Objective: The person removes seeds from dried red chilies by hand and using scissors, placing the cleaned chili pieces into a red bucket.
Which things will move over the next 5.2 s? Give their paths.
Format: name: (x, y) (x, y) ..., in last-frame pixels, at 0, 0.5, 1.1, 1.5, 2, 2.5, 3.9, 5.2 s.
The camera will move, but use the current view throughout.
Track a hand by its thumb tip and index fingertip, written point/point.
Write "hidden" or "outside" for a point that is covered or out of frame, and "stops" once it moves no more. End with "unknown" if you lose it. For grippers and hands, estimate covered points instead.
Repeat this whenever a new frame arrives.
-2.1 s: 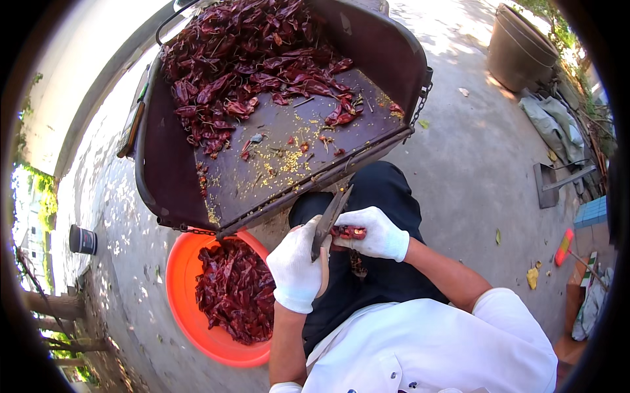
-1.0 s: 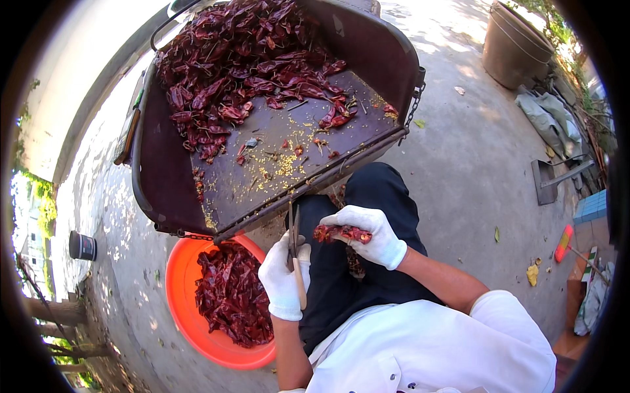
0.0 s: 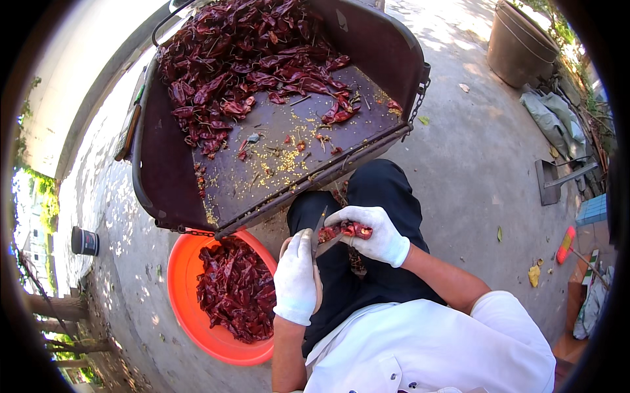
scissors with pink handles: (314, 255) (310, 253) (315, 253) (318, 253) (315, 257) (322, 252) (312, 259) (242, 189)
handful of dried red chilies: (346, 231) (346, 232) (349, 233) (352, 232) (343, 231) (349, 222) (351, 239) (258, 220)
left hand: (310, 264)/(309, 234) (303, 263)/(302, 232) (309, 262)/(309, 231) (312, 257)/(314, 230) (319, 245)/(310, 230) (329, 240)/(316, 228) (306, 267)/(302, 260) (335, 245)/(326, 238)
right hand: (336, 240)/(331, 221) (335, 241)/(331, 223) (338, 244)/(334, 227) (340, 244)/(333, 229) (333, 241)/(330, 225) (337, 232)/(333, 218) (359, 239)/(349, 228) (258, 248)/(250, 197)

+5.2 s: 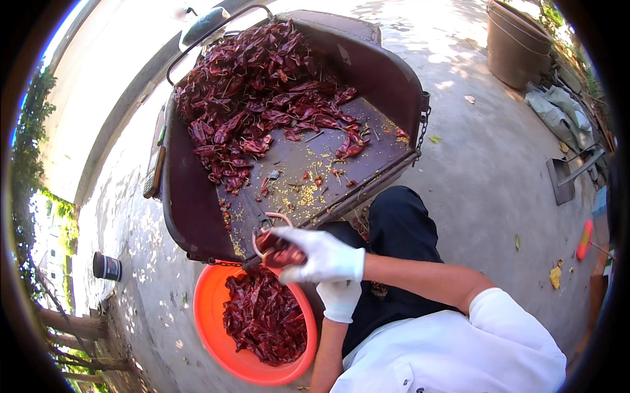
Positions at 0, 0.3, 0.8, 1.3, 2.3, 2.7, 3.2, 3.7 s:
left hand: (354, 270)/(346, 264) (358, 272)/(355, 267) (361, 270)/(362, 263) (360, 267)/(360, 260) (324, 238)/(318, 233) (327, 249)/(319, 248) (323, 249)/(320, 253) (334, 257)/(333, 257)
right hand: (283, 277)/(273, 232) (289, 234)/(281, 223) (346, 159)/(342, 150) (332, 159)/(332, 154) (329, 201)/(319, 181) (333, 246)/(310, 231) (330, 256)/(330, 247) (343, 259)/(344, 252)

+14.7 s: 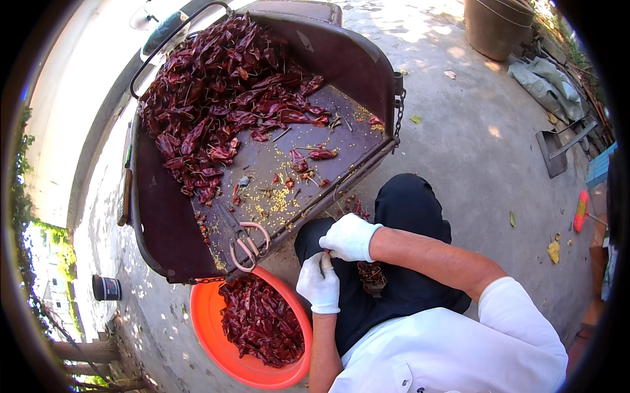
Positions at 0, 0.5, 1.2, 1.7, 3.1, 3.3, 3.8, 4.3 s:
small dried chili piece: (327, 251) (327, 250) (327, 251) (326, 250) (320, 250) (312, 249) (274, 244) hidden
right hand: (334, 253)/(334, 247) (334, 252)/(334, 248) (334, 255)/(335, 246) (334, 254)/(334, 246) (326, 256)/(326, 247) (318, 252)/(317, 246) (303, 225)/(301, 231) (293, 242)/(305, 246)

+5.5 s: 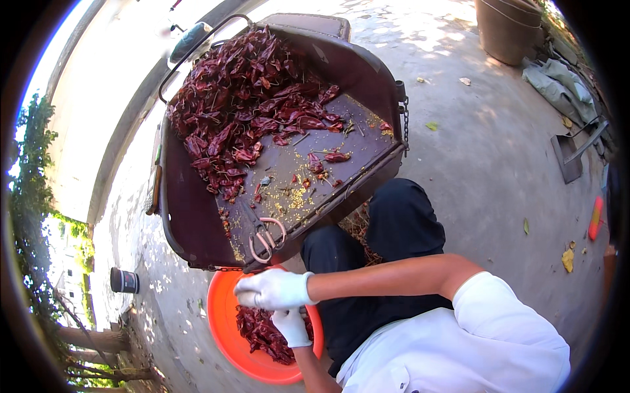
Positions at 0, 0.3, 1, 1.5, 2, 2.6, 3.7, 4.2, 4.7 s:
dried red chili with stem: (337, 157) (337, 157) (319, 154) (285, 178) (277, 182) (266, 188) hidden hidden hidden
wrinkled dried red chili: (316, 165) (316, 165) (316, 165) (316, 165) (316, 165) (315, 166) (294, 193) (302, 207) (295, 191)
left hand: (294, 298)/(296, 300) (320, 334)/(317, 332) (287, 185)/(286, 180) (292, 183)/(286, 181) (299, 196)/(294, 190) (271, 192)/(273, 181) (284, 187)/(290, 188) (295, 196)/(297, 192) (295, 194)/(293, 191)
right hand: (245, 288)/(245, 286) (287, 205)/(284, 201) (311, 164)/(317, 155) (299, 183)/(292, 170) (298, 194)/(299, 188) (308, 158)/(301, 153) (293, 189)/(295, 179) (298, 188)/(295, 182) (296, 181)/(298, 187)

